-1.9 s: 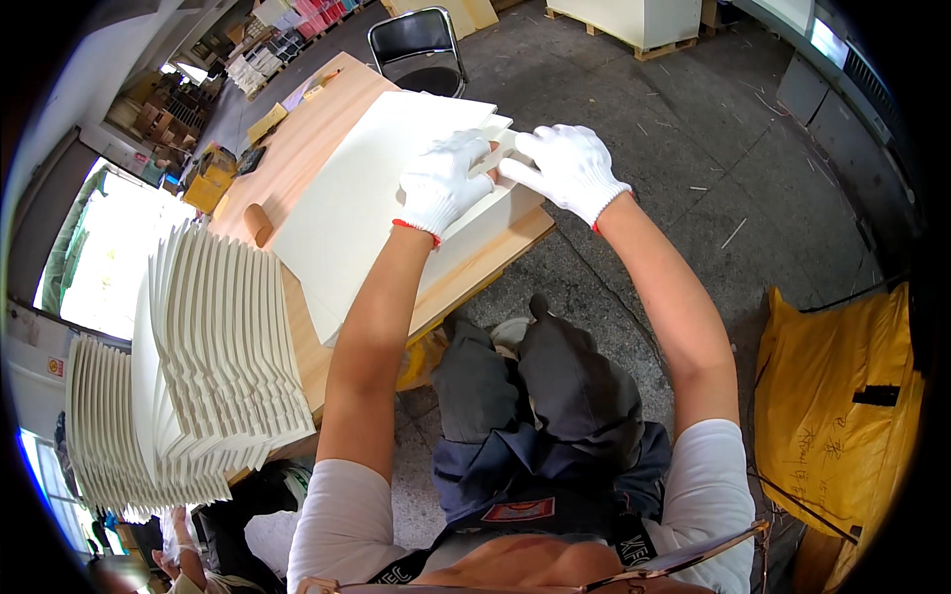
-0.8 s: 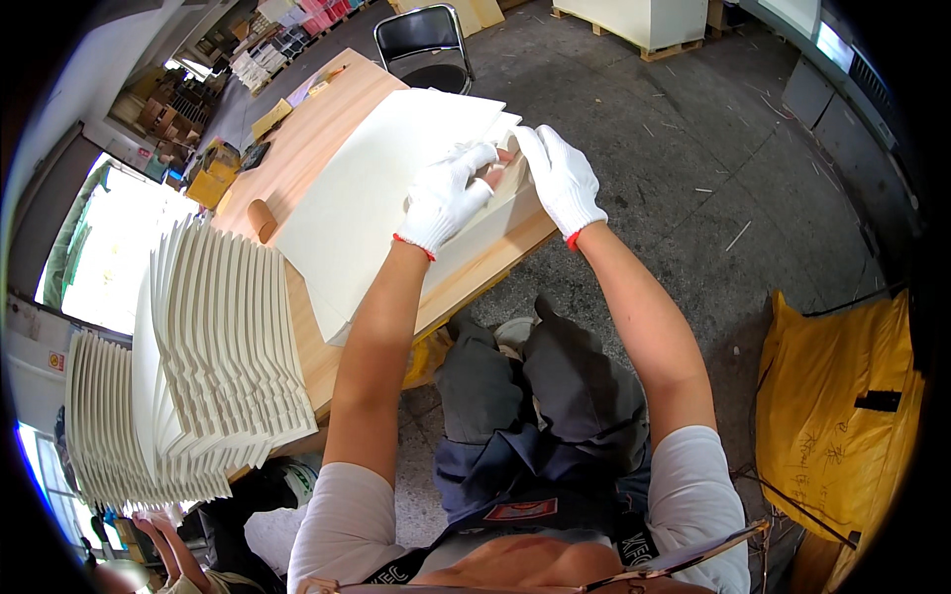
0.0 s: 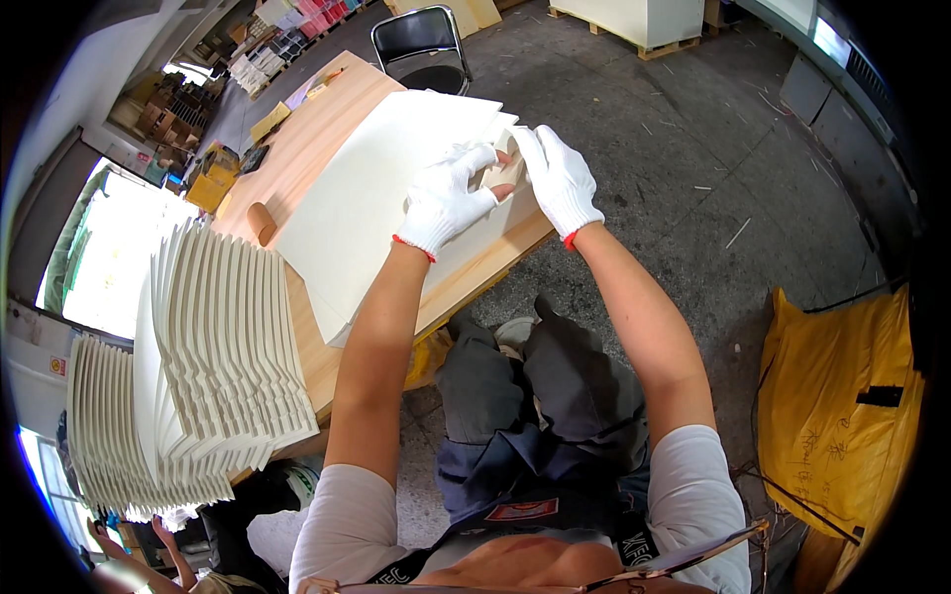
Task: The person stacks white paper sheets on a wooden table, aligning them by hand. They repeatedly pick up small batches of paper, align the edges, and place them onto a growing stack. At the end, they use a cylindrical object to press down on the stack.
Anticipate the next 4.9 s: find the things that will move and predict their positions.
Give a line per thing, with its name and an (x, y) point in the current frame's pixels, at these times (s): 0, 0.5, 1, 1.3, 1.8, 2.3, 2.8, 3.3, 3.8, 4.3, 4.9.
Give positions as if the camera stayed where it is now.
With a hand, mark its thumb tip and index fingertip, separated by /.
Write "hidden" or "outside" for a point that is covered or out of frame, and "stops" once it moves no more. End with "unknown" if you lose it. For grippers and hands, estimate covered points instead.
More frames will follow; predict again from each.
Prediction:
batch of white paper sheets: (382, 186) (382, 186) (381, 186) (380, 186) (381, 187) (382, 186) (389, 183) (385, 191) (434, 248) (239, 312) (139, 359)
left hand: (499, 182)/(498, 163) (489, 174)/(499, 154) (500, 189)/(496, 161) (498, 187)/(495, 161) (490, 190)/(498, 159) (491, 187)/(497, 165) (487, 178)/(489, 144) (428, 315)/(431, 292) (359, 342)/(400, 314) (241, 443)/(230, 414) (141, 405)/(148, 390)
right hand: (521, 136)/(528, 150) (520, 134)/(531, 153) (522, 133)/(530, 155) (521, 134)/(530, 154) (519, 191)/(528, 169) (504, 222)/(505, 179) (544, 159)/(551, 154) (413, 210)/(414, 216) (533, 255)/(525, 248) (364, 263)/(338, 223) (144, 340)/(166, 343)

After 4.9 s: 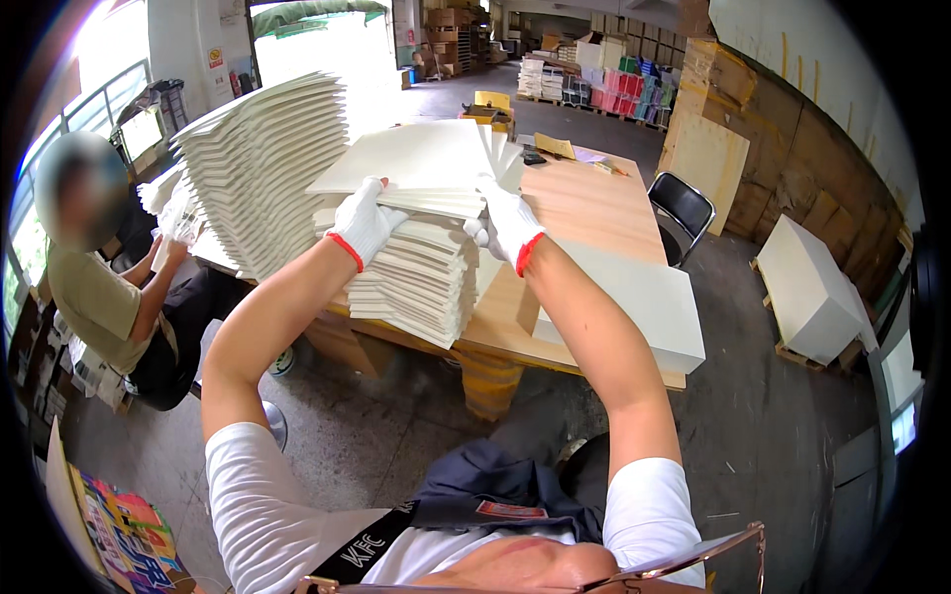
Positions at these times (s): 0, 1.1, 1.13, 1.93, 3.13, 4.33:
batch of white paper sheets: (416, 163) (444, 168) stops
left hand: (378, 179)/(387, 180) (578, 388)/(595, 357) (595, 383)/(613, 354) (665, 347)/(673, 331) (683, 336)/(692, 327) (675, 346)/(682, 333)
right hand: (473, 174)/(465, 191) (705, 388)/(694, 396) (709, 385)/(699, 392) (693, 345)/(698, 363) (712, 332)/(700, 341) (712, 334)/(703, 340)

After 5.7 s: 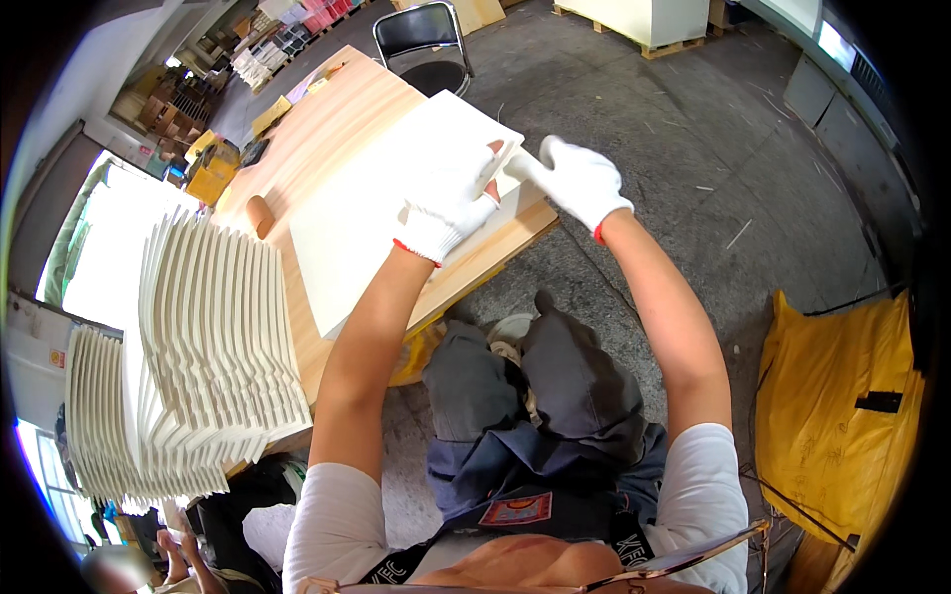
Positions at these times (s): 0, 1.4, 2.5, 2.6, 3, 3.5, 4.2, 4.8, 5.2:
right hand: (520, 156)/(553, 163) (519, 133)/(526, 147) (520, 135)/(529, 148) (520, 135)/(529, 149) (521, 135)/(529, 150) (532, 143)/(554, 157) (506, 149)/(519, 146) (522, 134)/(527, 152) (521, 135)/(525, 147)

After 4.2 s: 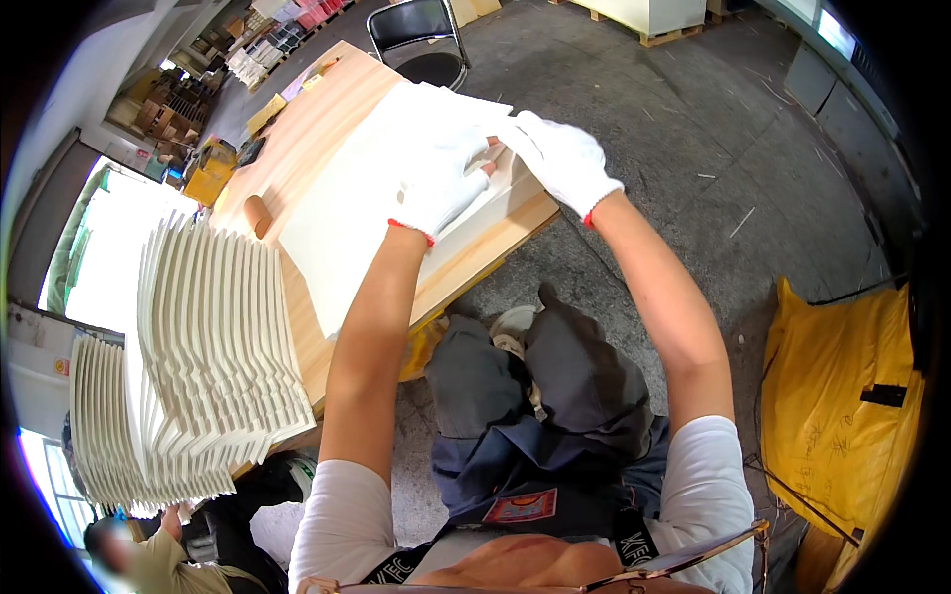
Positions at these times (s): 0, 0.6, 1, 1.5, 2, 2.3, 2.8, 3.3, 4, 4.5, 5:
left hand: (484, 167)/(490, 145) (493, 175)/(489, 149) (496, 177)/(493, 157) (490, 172)/(493, 152) (488, 169)/(494, 153) (485, 169)/(495, 155) (485, 170)/(500, 157) (496, 179)/(496, 156) (494, 185)/(504, 154) (483, 194)/(487, 164) (479, 174)/(480, 149)
right hand: (502, 141)/(515, 137) (517, 125)/(523, 143) (516, 126)/(521, 139) (515, 127)/(524, 142) (515, 125)/(524, 144) (513, 127)/(526, 147) (523, 159)/(542, 150) (516, 129)/(525, 151) (519, 131)/(525, 149) (500, 208)/(503, 170) (519, 173)/(530, 150)

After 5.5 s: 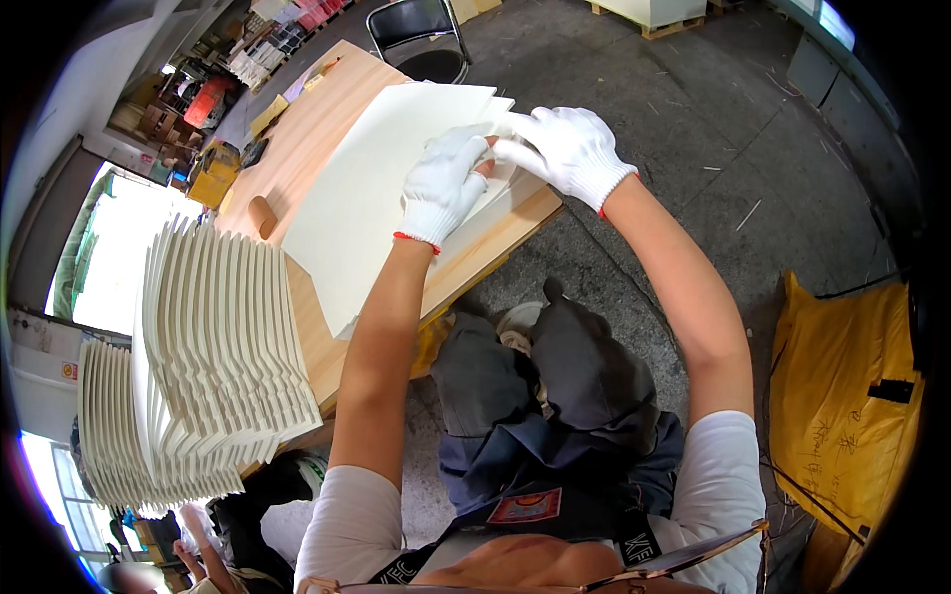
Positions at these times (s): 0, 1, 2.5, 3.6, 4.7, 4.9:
batch of white paper sheets: (385, 177) (385, 176) (386, 176) (395, 193) (451, 275) (297, 288)
left hand: (486, 168)/(487, 145) (494, 170)/(495, 150) (498, 177)/(500, 158) (461, 246)/(468, 225) (393, 376)/(388, 345) (288, 436)/(277, 409)
right hand: (502, 151)/(524, 131) (519, 127)/(525, 140) (522, 128)/(531, 143) (466, 161)/(458, 161) (576, 302)/(560, 277) (462, 285)/(437, 240)

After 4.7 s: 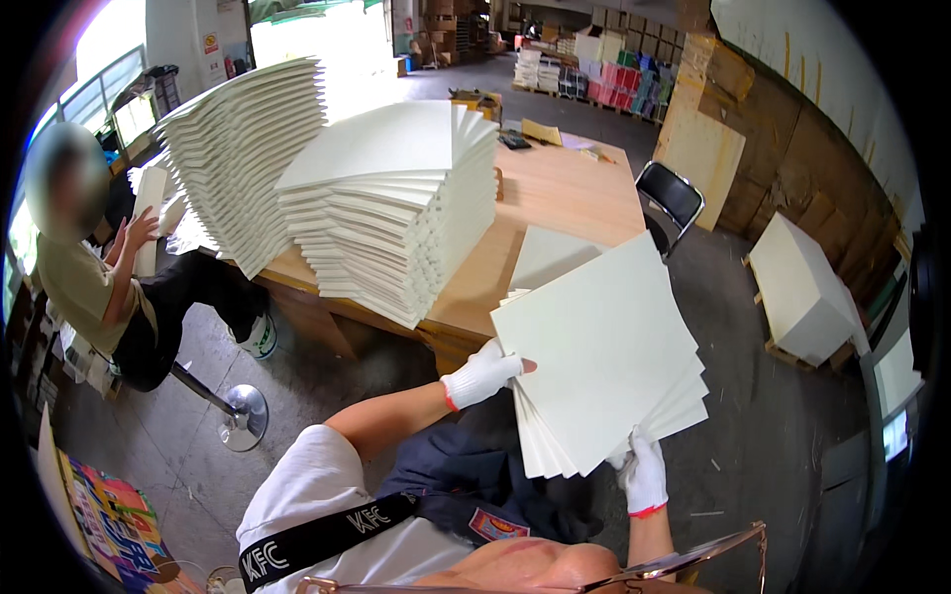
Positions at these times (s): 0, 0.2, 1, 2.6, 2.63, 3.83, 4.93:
batch of white paper sheets: (597, 353) (569, 274) (384, 131) (434, 136) stops
left hand: (528, 362)/(530, 346) (476, 318)/(473, 297) (336, 150)/(346, 153) (625, 338)/(635, 323) (628, 335)/(638, 321) (652, 332)/(664, 319) (651, 342)/(659, 330)
right hand: (636, 426)/(634, 411) (637, 362)/(635, 334) (443, 137)/(436, 158) (672, 343)/(673, 360) (669, 343)/(673, 360) (686, 328)/(676, 340) (685, 329)/(678, 337)

